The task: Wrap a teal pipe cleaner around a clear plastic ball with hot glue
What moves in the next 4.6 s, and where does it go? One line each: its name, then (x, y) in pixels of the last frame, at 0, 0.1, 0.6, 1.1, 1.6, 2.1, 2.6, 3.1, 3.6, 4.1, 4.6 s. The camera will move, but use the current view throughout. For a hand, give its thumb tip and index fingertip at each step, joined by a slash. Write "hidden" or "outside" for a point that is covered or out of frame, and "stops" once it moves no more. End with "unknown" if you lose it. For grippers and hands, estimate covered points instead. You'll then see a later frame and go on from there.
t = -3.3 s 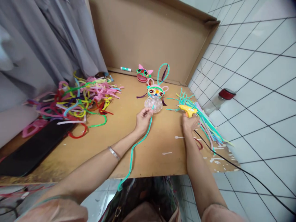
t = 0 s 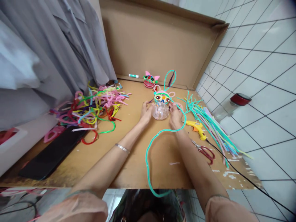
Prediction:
long teal pipe cleaner: (147, 154) (148, 154) (159, 166) (164, 166) (164, 166) (161, 170) (162, 171) (162, 171) (164, 171) stops
clear plastic ball: (160, 111) (160, 111) (161, 117) (162, 119) (163, 121) (161, 122) (161, 122) (160, 122) (162, 125) stops
left hand: (153, 103)/(149, 103) (156, 107)/(153, 105) (159, 119)/(154, 111) (168, 131)/(160, 111) (166, 132)/(164, 116) (166, 131)/(160, 113) (166, 133)/(162, 112) (164, 132)/(160, 111) (166, 132)/(162, 114) (165, 133)/(162, 114) (168, 133)/(164, 113)
right hand: (174, 103)/(173, 104) (173, 105)/(173, 106) (179, 117)/(179, 118) (182, 116)/(183, 119) (180, 117)/(180, 119) (177, 119)/(176, 121) (175, 121)/(173, 122) (174, 122)/(172, 123) (178, 119)/(176, 121) stops

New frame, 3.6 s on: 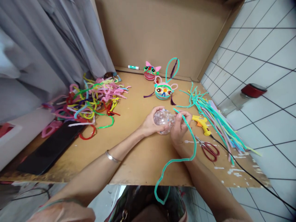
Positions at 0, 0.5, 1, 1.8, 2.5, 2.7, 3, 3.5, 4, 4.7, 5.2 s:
long teal pipe cleaner: (165, 168) (165, 168) (166, 168) (167, 168) (169, 169) (169, 169) (168, 172) (167, 172) (171, 170) (170, 170) (169, 170)
right hand: (181, 114)/(179, 115) (182, 114)/(179, 115) (182, 115)/(180, 116) (182, 114)/(180, 116) (184, 115)/(182, 117) (184, 115)/(182, 117) (183, 117)/(181, 118) (183, 118)/(181, 119) (182, 115)/(180, 115) (176, 115)/(173, 115) (174, 115)/(170, 115)

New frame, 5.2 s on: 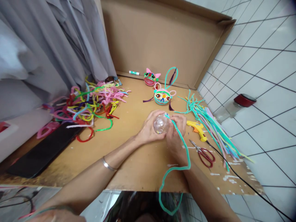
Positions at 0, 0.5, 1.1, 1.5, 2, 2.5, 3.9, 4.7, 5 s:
long teal pipe cleaner: (166, 175) (163, 176) (163, 175) (163, 175) (160, 176) (158, 176) (164, 170) stops
right hand: (172, 120)/(168, 120) (169, 122)/(165, 120) (168, 122)/(165, 121) (169, 122)/(166, 121) (168, 122)/(164, 122) (167, 123)/(164, 121) (167, 120)/(163, 123) (167, 119)/(163, 121) (167, 119)/(164, 119)

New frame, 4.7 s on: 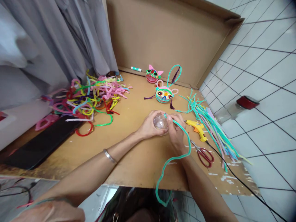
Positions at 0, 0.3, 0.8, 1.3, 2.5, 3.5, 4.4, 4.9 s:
long teal pipe cleaner: (164, 167) (164, 167) (177, 166) (179, 167) (174, 170) (169, 173) (170, 169) (171, 169)
left hand: (166, 131)/(164, 115) (167, 130)/(163, 114) (170, 133)/(166, 114) (170, 137)/(168, 116) (168, 135)/(167, 113) (167, 134)/(167, 113) (169, 134)/(165, 114) (165, 126)/(164, 113)
right hand: (169, 117)/(164, 119) (169, 117)/(165, 117) (175, 116)/(169, 118) (176, 119)/(169, 121) (172, 120)/(171, 118) (173, 119)/(171, 122) (181, 117)/(178, 120) (180, 117)/(178, 120)

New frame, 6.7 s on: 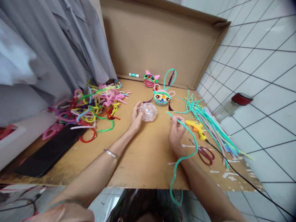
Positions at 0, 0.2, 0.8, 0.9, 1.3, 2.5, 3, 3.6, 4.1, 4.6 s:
long teal pipe cleaner: (176, 166) (175, 166) (170, 173) (169, 173) (157, 169) (137, 172) (143, 172) (146, 176) (143, 180) (142, 180)
left hand: (144, 112)/(141, 102) (142, 111)/(144, 104) (166, 121)/(166, 124) (164, 121)/(164, 123) (161, 117)/(158, 120) (165, 121)/(163, 126) (169, 130)/(168, 133) (168, 125)/(167, 125) (165, 124)/(161, 125) (167, 124)/(164, 127)
right hand: (175, 118)/(174, 119) (172, 118)/(171, 120) (167, 122)/(163, 123) (166, 123)/(161, 123) (169, 125)/(162, 121) (164, 118)/(164, 122) (173, 115)/(174, 118) (171, 117)/(172, 120) (162, 119)/(163, 123) (164, 119)/(166, 121)

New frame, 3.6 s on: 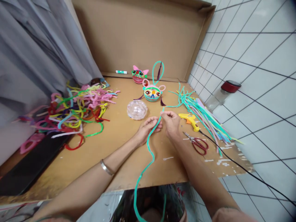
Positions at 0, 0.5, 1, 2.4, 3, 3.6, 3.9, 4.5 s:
long teal pipe cleaner: (141, 175) (137, 180) (137, 180) (141, 173) (140, 174) (145, 169) (146, 170) (150, 165)
yellow hot glue gun: (190, 120) (190, 120) (190, 120) (190, 120) (188, 118) (177, 109) (176, 110) (175, 111)
left hand: (159, 121)/(159, 121) (156, 120)/(153, 121) (157, 120)/(155, 123) (164, 116)/(161, 118) (162, 121)/(161, 119) (162, 116)/(160, 114) stops
right hand: (161, 112)/(163, 115) (153, 115)/(154, 119) (154, 115)/(157, 117) (162, 111)/(161, 115) (186, 120)/(193, 121) (174, 111)/(179, 114) (173, 113)/(177, 117) (173, 115)/(178, 118)

